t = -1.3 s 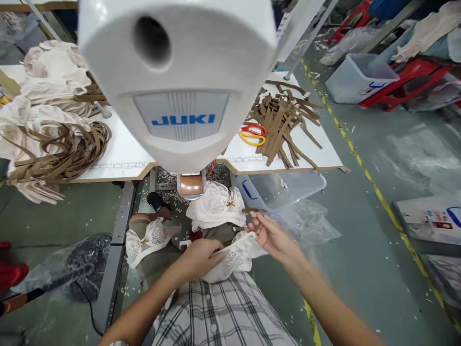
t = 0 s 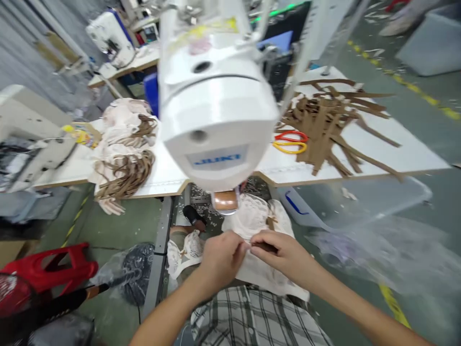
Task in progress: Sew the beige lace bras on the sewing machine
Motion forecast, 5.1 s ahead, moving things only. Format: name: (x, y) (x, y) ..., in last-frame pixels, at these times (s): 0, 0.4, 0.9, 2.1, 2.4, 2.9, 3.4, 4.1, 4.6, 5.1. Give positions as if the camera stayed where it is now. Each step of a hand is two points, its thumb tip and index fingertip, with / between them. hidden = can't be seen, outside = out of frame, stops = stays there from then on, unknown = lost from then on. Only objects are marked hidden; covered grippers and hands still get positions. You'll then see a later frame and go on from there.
beige lace bra with brown straps: (263, 269) (252, 279) (258, 291) (266, 266) (266, 260) (267, 260) (268, 261) (250, 228) (242, 227) (248, 218)
left hand: (243, 244)/(241, 249) (235, 250)/(243, 245) (240, 265)/(247, 264) (240, 239)/(245, 242) (242, 242)/(247, 241) (245, 243)/(249, 243) (247, 239)/(245, 245) (211, 214)/(225, 206) (208, 213)/(226, 206) (216, 216)/(224, 199)
right hand: (248, 246)/(249, 251) (248, 255)/(252, 261) (248, 278)/(250, 287) (250, 248)/(245, 255) (255, 229)/(255, 236) (257, 240)/(258, 251) (257, 243)/(256, 250) (236, 202)/(252, 197) (236, 205)/(228, 201) (239, 196)/(230, 187)

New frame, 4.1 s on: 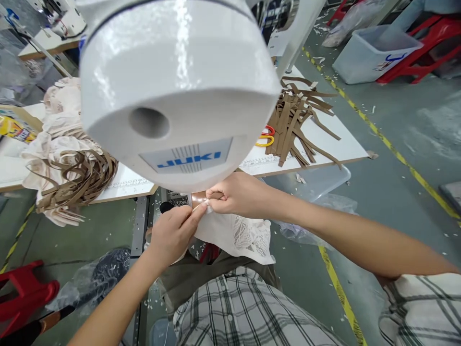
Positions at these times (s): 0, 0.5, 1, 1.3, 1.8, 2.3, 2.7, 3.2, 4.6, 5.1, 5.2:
beige lace bra with brown straps: (232, 233) (224, 233) (230, 225) (233, 217) (237, 218) (237, 217) (229, 218) (231, 274) (214, 252) (229, 247) (232, 241)
left hand: (189, 217)/(205, 207) (186, 216)/(205, 207) (196, 219)/(203, 199) (197, 211)/(202, 196) (196, 211)/(202, 196) (194, 210)/(200, 194) (193, 213)/(195, 201) (203, 242)/(205, 254) (193, 229)/(199, 236) (201, 218)/(201, 228) (200, 217)/(200, 228)
right hand: (215, 202)/(232, 197) (216, 205)/(207, 201) (219, 195)/(209, 186) (214, 186)/(202, 181) (213, 185)/(200, 178) unknown

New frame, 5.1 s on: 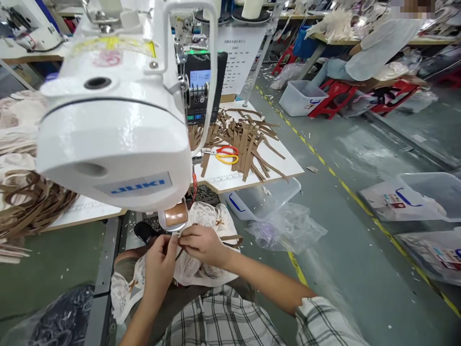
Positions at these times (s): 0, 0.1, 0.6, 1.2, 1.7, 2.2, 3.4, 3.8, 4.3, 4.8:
beige lace bra with brown straps: (200, 264) (203, 258) (194, 269) (189, 274) (184, 274) (188, 268) (201, 262) (200, 234) (200, 231) (203, 233)
red and yellow handled scissors: (223, 154) (223, 154) (222, 185) (193, 261) (194, 262) (198, 257) hidden hidden hidden hidden
left hand: (173, 237)/(174, 248) (171, 236)/(172, 248) (164, 244)/(172, 253) (170, 250)/(176, 256) (169, 243)/(172, 254) (163, 241)/(168, 250) (183, 237)/(187, 246) (173, 226)/(175, 216) stops
right hand: (182, 241)/(179, 243) (199, 210)/(192, 212) (222, 180)/(217, 171) (201, 264)/(196, 249) (205, 273)/(196, 251) (207, 261)/(199, 248) (190, 217)/(191, 219) (180, 194)/(181, 196) unknown

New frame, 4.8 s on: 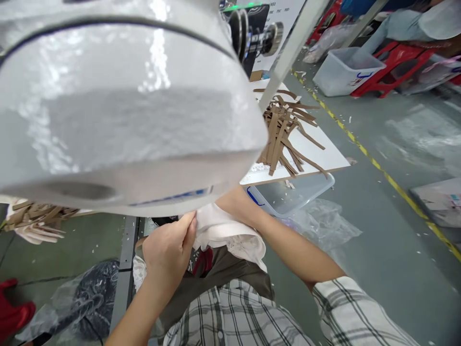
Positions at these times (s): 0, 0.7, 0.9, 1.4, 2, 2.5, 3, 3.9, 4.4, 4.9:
beige lace bra with brown straps: (227, 234) (223, 240) (222, 239) (214, 239) (212, 267) (202, 267) (204, 264) (215, 266) (213, 273) (210, 270)
left hand: (190, 221)/(192, 214) (184, 221)/(186, 214) (181, 222)/(183, 214) (178, 221)/(181, 215) (206, 265)/(197, 244) (190, 266)/(194, 268) (194, 267)/(196, 261) (190, 266)/(197, 272) (188, 259)/(190, 264) (185, 256)/(188, 255)

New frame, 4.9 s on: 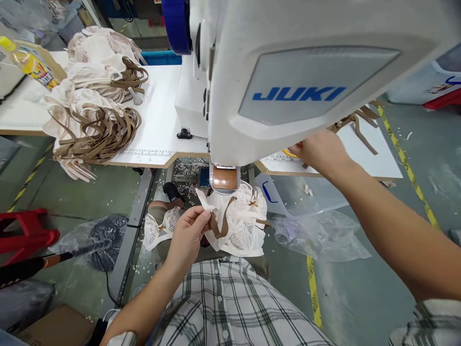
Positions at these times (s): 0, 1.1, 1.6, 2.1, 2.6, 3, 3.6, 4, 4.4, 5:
beige lace bra with brown straps: (232, 228) (227, 227) (228, 226) (233, 226) (223, 226) (221, 230) (229, 243) (237, 249) (233, 238) (244, 235)
red and yellow handled scissors: hidden (248, 235) (250, 242) (276, 216) (281, 161) (284, 128) stops
left hand: (211, 210)/(211, 212) (217, 215)/(219, 221) (218, 216)/(218, 225) (216, 215)/(213, 222) (181, 209)/(182, 204) (179, 206)/(179, 213) (199, 247)/(197, 246) (217, 263)/(212, 259) (192, 206)/(186, 210) (227, 213)/(228, 209)

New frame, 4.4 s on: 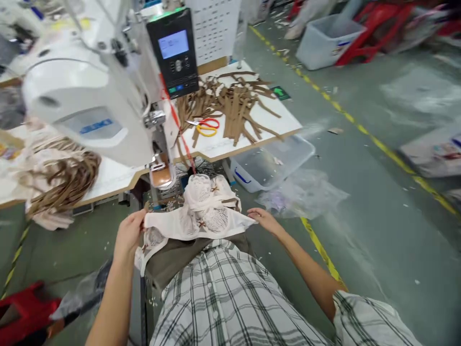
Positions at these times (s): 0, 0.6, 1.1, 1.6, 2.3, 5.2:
beige lace bra with brown straps: (196, 223) (214, 219) (208, 221) (196, 226) (192, 229) hidden
left hand: (151, 209)/(153, 216) (194, 207)/(196, 203) (202, 203)/(206, 207) (185, 201)/(190, 211) (184, 202)/(191, 212) unknown
right hand: (250, 211)/(248, 212) (228, 215)/(234, 214) (212, 208)/(210, 210) (199, 216)/(199, 219) (195, 219)/(198, 223) unknown

